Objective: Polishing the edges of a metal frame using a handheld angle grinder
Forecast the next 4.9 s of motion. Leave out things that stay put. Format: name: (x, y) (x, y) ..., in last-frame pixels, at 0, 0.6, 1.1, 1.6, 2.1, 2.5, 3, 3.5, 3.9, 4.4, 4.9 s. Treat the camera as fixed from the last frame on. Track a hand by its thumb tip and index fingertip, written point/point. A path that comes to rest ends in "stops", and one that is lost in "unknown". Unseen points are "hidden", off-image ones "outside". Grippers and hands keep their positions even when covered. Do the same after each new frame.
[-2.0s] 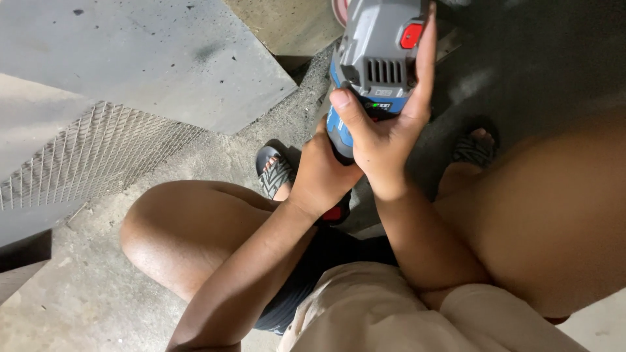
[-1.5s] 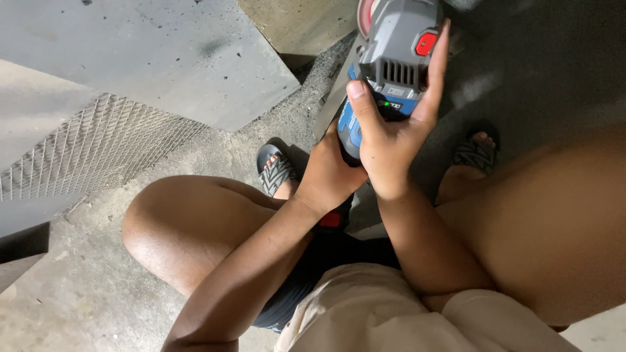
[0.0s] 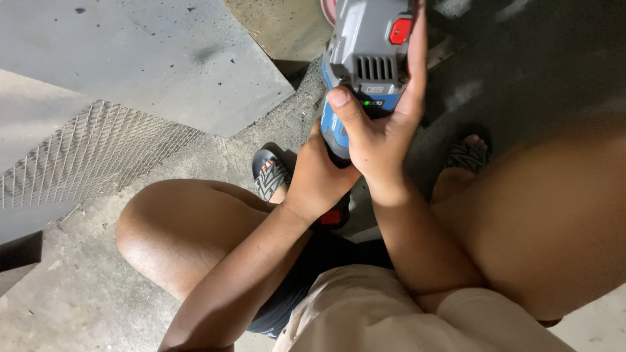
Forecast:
blue and gray cordless angle grinder: (358, 98) (366, 98) (361, 98) (364, 99) (373, 97) (381, 98) (385, 97) (373, 98) (374, 96) (379, 96) (380, 96)
left hand: (364, 164)/(333, 119) (364, 168)/(341, 128) (363, 168)/(338, 122) (368, 169)/(343, 126) (371, 165)/(347, 123) (372, 162)/(352, 124) (372, 161)/(352, 123) (370, 162)/(347, 118) (369, 162)/(345, 119) (370, 159)/(349, 115) (370, 162)/(352, 128)
right hand: (329, 92)/(416, 21) (346, 86)/(423, 29) (341, 88)/(418, 27) (344, 89)/(422, 30) (360, 84)/(424, 33) (374, 84)/(437, 41) (378, 82)/(432, 47) (360, 85)/(424, 41) (364, 83)/(421, 44) (372, 81)/(424, 47) (374, 81)/(427, 53)

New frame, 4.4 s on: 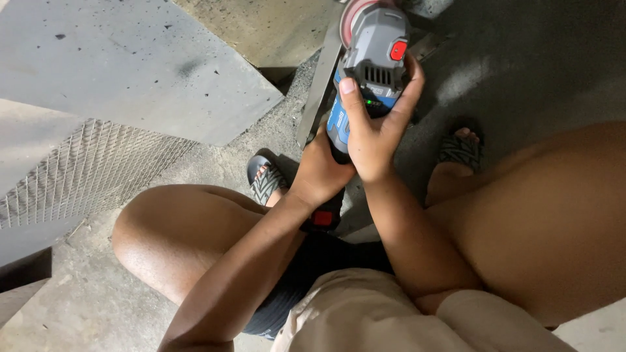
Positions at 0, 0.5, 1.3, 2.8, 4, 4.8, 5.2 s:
left hand: (357, 161)/(335, 118) (358, 164)/(339, 131) (362, 163)/(344, 130) (362, 161)/(343, 129) (361, 159)/(341, 131) (361, 159)/(340, 131) (362, 157)/(339, 124)
right hand: (349, 86)/(397, 51) (352, 85)/(401, 56) (360, 85)/(407, 56) (359, 81)/(408, 42) (337, 93)/(427, 48) (351, 88)/(420, 41) (347, 85)/(418, 38)

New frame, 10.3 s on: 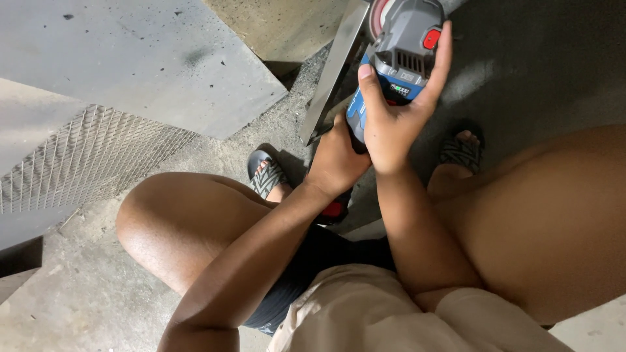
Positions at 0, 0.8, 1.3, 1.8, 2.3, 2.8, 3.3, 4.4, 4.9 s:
blue and gray cordless angle grinder: (381, 90) (381, 88) (379, 87) (375, 84) (367, 83) (374, 86) (372, 92) (362, 91) (357, 89)
left hand: (371, 151)/(349, 119) (371, 150)/(349, 117) (372, 150)/(347, 119) (369, 149)/(344, 108) (367, 151)/(342, 113) (369, 152)/(345, 115) (368, 147)/(342, 105) (361, 149)/(340, 113) (356, 146)/(334, 109)
right hand: (366, 72)/(444, 31) (364, 69)/(443, 27) (360, 69)/(441, 25) (353, 67)/(437, 14) (336, 65)/(431, 1) (354, 67)/(443, 26) (356, 74)/(437, 42) (339, 73)/(424, 35) (334, 69)/(415, 32)

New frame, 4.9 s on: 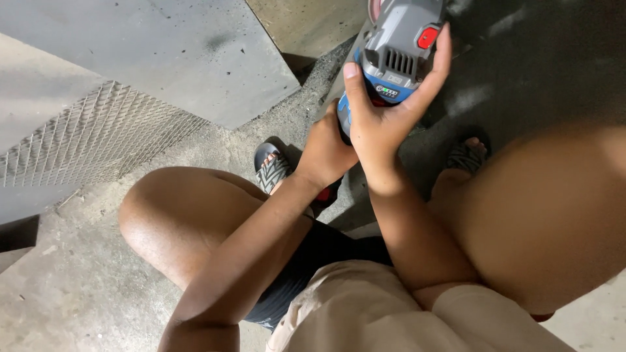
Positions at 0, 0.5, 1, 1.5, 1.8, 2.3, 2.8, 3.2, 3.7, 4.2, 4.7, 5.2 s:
blue and gray cordless angle grinder: (373, 89) (382, 91) (383, 92) (389, 90) stops
left hand: (367, 146)/(347, 108) (372, 142)/(354, 110) (374, 144)/(354, 110) (375, 145)/(354, 106) (374, 146)/(357, 113) (377, 146)/(356, 110) (378, 147)/(360, 113) (377, 146)/(359, 112) (375, 148)/(355, 110) (377, 148)/(357, 107) (378, 148)/(358, 108) (380, 149)/(361, 114)
right hand: (352, 67)/(437, 34) (368, 70)/(449, 44) (368, 72)/(449, 45) (379, 69)/(462, 40) (377, 68)/(461, 38) (379, 68)/(461, 41) (375, 69)/(460, 36) (373, 68)/(459, 33) (382, 68)/(461, 39) (377, 69)/(460, 36) (381, 70)/(466, 38) (378, 72)/(462, 32)

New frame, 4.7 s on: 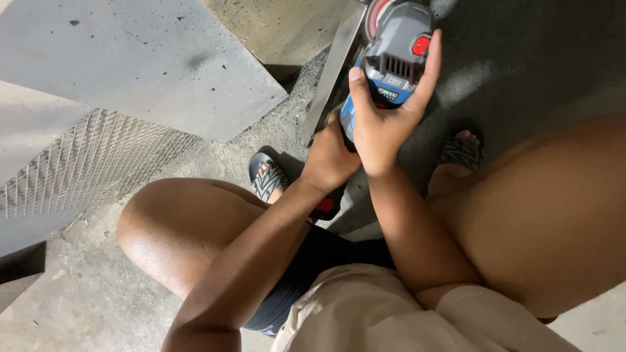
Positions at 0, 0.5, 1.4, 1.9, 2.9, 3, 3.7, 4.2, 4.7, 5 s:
blue and gray cordless angle grinder: (372, 95) (370, 95) (367, 93) (356, 96) (371, 93) (371, 93) (368, 93) (372, 91) (375, 93) (381, 98)
right hand: (357, 74)/(432, 38) (353, 76)/(427, 33) (348, 74)/(425, 33) (333, 77)/(412, 33) (354, 74)/(429, 39) (354, 74)/(429, 38) (348, 71)/(424, 35) (357, 72)/(428, 36) (361, 71)/(438, 40) (366, 70)/(405, 65)

